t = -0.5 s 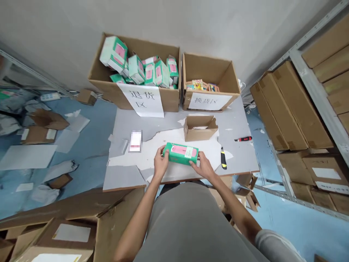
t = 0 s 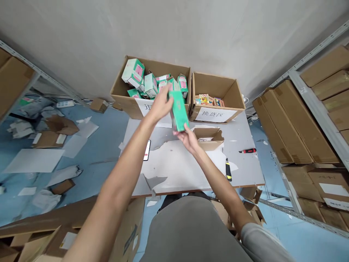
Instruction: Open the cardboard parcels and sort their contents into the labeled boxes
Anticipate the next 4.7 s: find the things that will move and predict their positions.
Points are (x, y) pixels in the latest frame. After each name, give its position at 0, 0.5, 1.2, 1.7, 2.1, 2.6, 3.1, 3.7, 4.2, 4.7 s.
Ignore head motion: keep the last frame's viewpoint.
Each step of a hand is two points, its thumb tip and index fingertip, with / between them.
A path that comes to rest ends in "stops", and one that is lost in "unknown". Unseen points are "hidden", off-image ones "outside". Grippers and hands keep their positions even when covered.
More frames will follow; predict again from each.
green and pink product box: (178, 111) (180, 86) stops
open empty cardboard carton: (208, 138) (208, 138) (208, 138) (208, 138) (208, 138) (208, 138) (208, 138) (204, 149) (225, 189) (273, 259)
left hand: (173, 96)/(172, 88) (173, 160)/(176, 156) (179, 186)/(179, 184) (186, 198)/(183, 196) (189, 200)/(186, 205) (157, 220)/(162, 229) (191, 146)/(185, 140) (194, 147)/(195, 148) (213, 185)/(211, 180) (257, 234)/(255, 234)
right hand: (183, 120)/(179, 125) (175, 148)/(177, 150) (194, 179)/(194, 178) (210, 179)/(208, 176) (219, 177)/(215, 173) (201, 178)/(197, 174) (232, 133)/(229, 133) (219, 146)/(213, 146) unknown

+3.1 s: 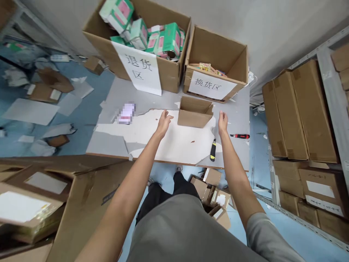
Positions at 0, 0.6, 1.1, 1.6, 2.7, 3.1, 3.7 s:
open empty cardboard carton: (195, 113) (190, 124) (200, 165) (232, 234) hidden hidden hidden
small flat taped parcel: (25, 202) (25, 202) (25, 202) (25, 202) (25, 202) (25, 202) (21, 215)
left hand: (171, 115)/(167, 109) (178, 119)/(180, 121) (186, 158)/(188, 155) (222, 212)/(221, 212) (78, 248)/(87, 231) outside outside
right hand: (222, 110)/(221, 111) (207, 124)/(201, 124) unknown

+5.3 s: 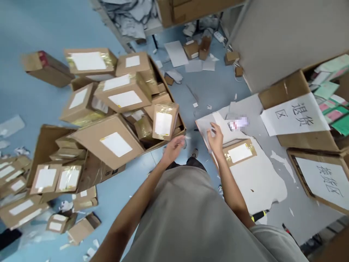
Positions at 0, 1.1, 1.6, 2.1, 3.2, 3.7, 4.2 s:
large taped parcel: (111, 143) (121, 123) (281, 186) (255, 170) stops
small taped parcel with white labels: (165, 122) (165, 122) (165, 122) (165, 122) (172, 121) (297, 219) (259, 193)
right hand: (209, 130)/(209, 124) (140, 145)/(163, 125) unknown

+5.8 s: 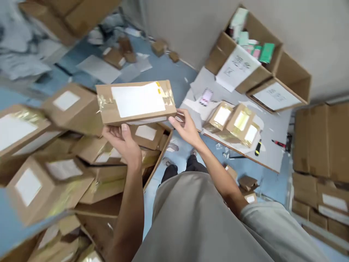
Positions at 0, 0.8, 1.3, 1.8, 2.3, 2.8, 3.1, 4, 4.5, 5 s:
small flat taped parcel: (219, 117) (219, 117) (219, 117) (224, 113) (249, 100) (243, 106) (236, 123) (240, 135) (250, 138) (250, 140)
large taped parcel: (239, 122) (239, 122) (239, 122) (243, 117) (264, 105) stops
small taped parcel with white labels: (251, 134) (251, 134) (251, 134) (253, 128) (273, 115) stops
long taped parcel with white labels: (136, 102) (266, 144) (255, 142) (261, 137) (278, 123) stops
left hand: (124, 126)/(112, 120) (270, 134)/(271, 129) (244, 116)/(237, 109) (225, 117)/(216, 117) (249, 105)/(241, 103) (241, 111)/(235, 110) (236, 125)/(225, 120) (231, 130)/(228, 130) (240, 132)/(238, 130) (241, 131)/(239, 129)
right hand: (169, 118)/(171, 106) (271, 154)/(266, 157) (264, 145)/(258, 148) (268, 136)/(264, 137) (283, 122)/(280, 124) (280, 123)/(283, 123) (260, 126)/(258, 121) (250, 141)/(245, 142) (254, 149)/(248, 149) (257, 152)/(252, 150)

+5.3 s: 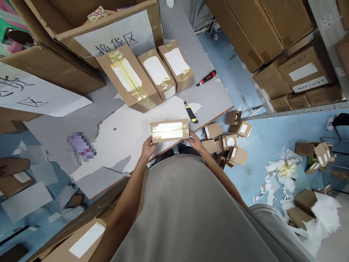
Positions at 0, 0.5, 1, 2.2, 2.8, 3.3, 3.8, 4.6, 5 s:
large taped parcel: (129, 78) (129, 78) (129, 78) (132, 74) (142, 69) stops
small taped parcel with white labels: (157, 74) (157, 74) (157, 74) (159, 69) (169, 64) stops
long taped parcel with white labels: (176, 65) (176, 65) (176, 65) (176, 59) (188, 56) stops
yellow and black utility knife: (190, 113) (190, 113) (190, 113) (190, 113) (190, 113) (194, 115) (194, 122) (168, 134) (165, 135)
left hand: (158, 143)/(158, 136) (155, 132)/(157, 134) (156, 120)/(155, 121) (137, 91)/(127, 87) (153, 100)/(149, 98) (161, 126)/(153, 118) (162, 134)/(156, 125) (163, 139)/(159, 132) (163, 139)/(160, 132)
right hand: (185, 138)/(184, 129) (185, 129)/(184, 131) (186, 121)/(186, 125) (185, 69)/(189, 66) (189, 107)/(193, 102) (193, 120)/(192, 119) (193, 124)/(194, 125) (173, 135)/(170, 133) (172, 136)/(168, 134)

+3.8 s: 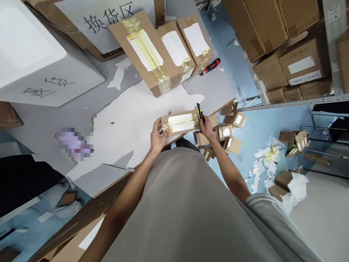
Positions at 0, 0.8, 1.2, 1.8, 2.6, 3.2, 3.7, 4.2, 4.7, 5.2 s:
small flat taped parcel: (180, 123) (177, 125) (179, 125) (180, 124) (166, 128) (172, 123) (172, 122) (172, 121) (173, 123) (174, 124)
yellow and black utility knife: (201, 114) (176, 128) (173, 129) (205, 124) (191, 120) (187, 112) (170, 134) (161, 134) (161, 135) (165, 137)
left hand: (170, 128)/(162, 117) (170, 133)/(165, 125) (169, 132)/(165, 125) (167, 132)/(164, 124) (146, 132)/(142, 128) (154, 123)/(154, 116) (160, 120)/(159, 116) stops
right hand: (199, 117)/(199, 117) (181, 129)/(176, 126) (181, 129)/(175, 127) (212, 123)/(205, 120) (185, 121)/(189, 126) (183, 115)/(186, 116) (173, 138)/(173, 127) (167, 140)/(166, 128) (172, 145)/(168, 134) (177, 148)/(171, 138)

